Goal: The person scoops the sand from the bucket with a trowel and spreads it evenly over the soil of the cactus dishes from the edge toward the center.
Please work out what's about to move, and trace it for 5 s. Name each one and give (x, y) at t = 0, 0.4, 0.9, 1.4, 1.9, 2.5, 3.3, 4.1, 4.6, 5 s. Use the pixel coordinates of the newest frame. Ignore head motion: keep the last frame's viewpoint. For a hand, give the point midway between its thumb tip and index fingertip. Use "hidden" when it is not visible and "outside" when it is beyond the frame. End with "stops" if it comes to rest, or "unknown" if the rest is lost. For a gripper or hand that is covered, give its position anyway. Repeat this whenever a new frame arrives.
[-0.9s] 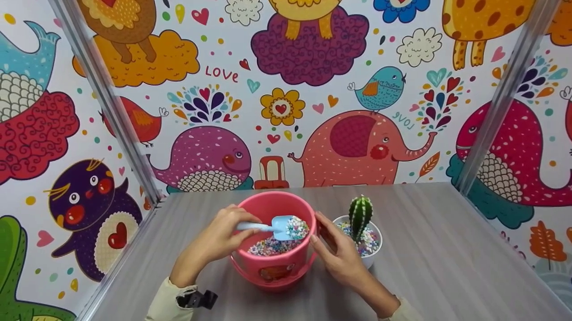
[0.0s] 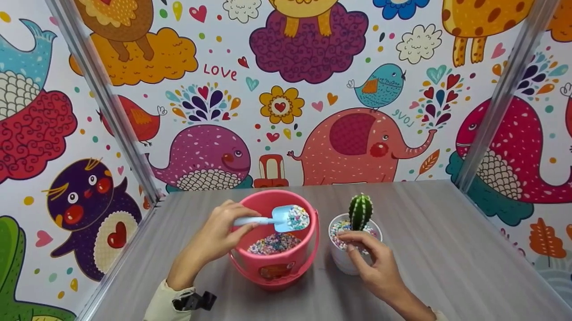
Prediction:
light blue plastic trowel: (278, 219) (281, 216) (294, 218) (308, 222) (318, 224) (320, 226) (324, 228) (327, 231) stops
left hand: (260, 226) (264, 223) (276, 223) (291, 227) (303, 228) (307, 229) (311, 231) (316, 233) (318, 236) (319, 237)
right hand: (343, 245) (368, 242) (370, 236) (364, 239) (365, 240) (361, 242) stops

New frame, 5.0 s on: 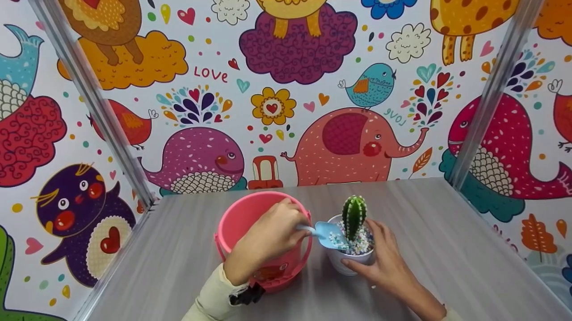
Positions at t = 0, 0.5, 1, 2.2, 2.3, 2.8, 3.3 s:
light blue plastic trowel: (321, 234) (320, 233) (317, 225) (316, 213) (315, 212) (295, 207) (270, 211)
left hand: (311, 238) (310, 237) (308, 229) (304, 221) (303, 219) (279, 215) (254, 220)

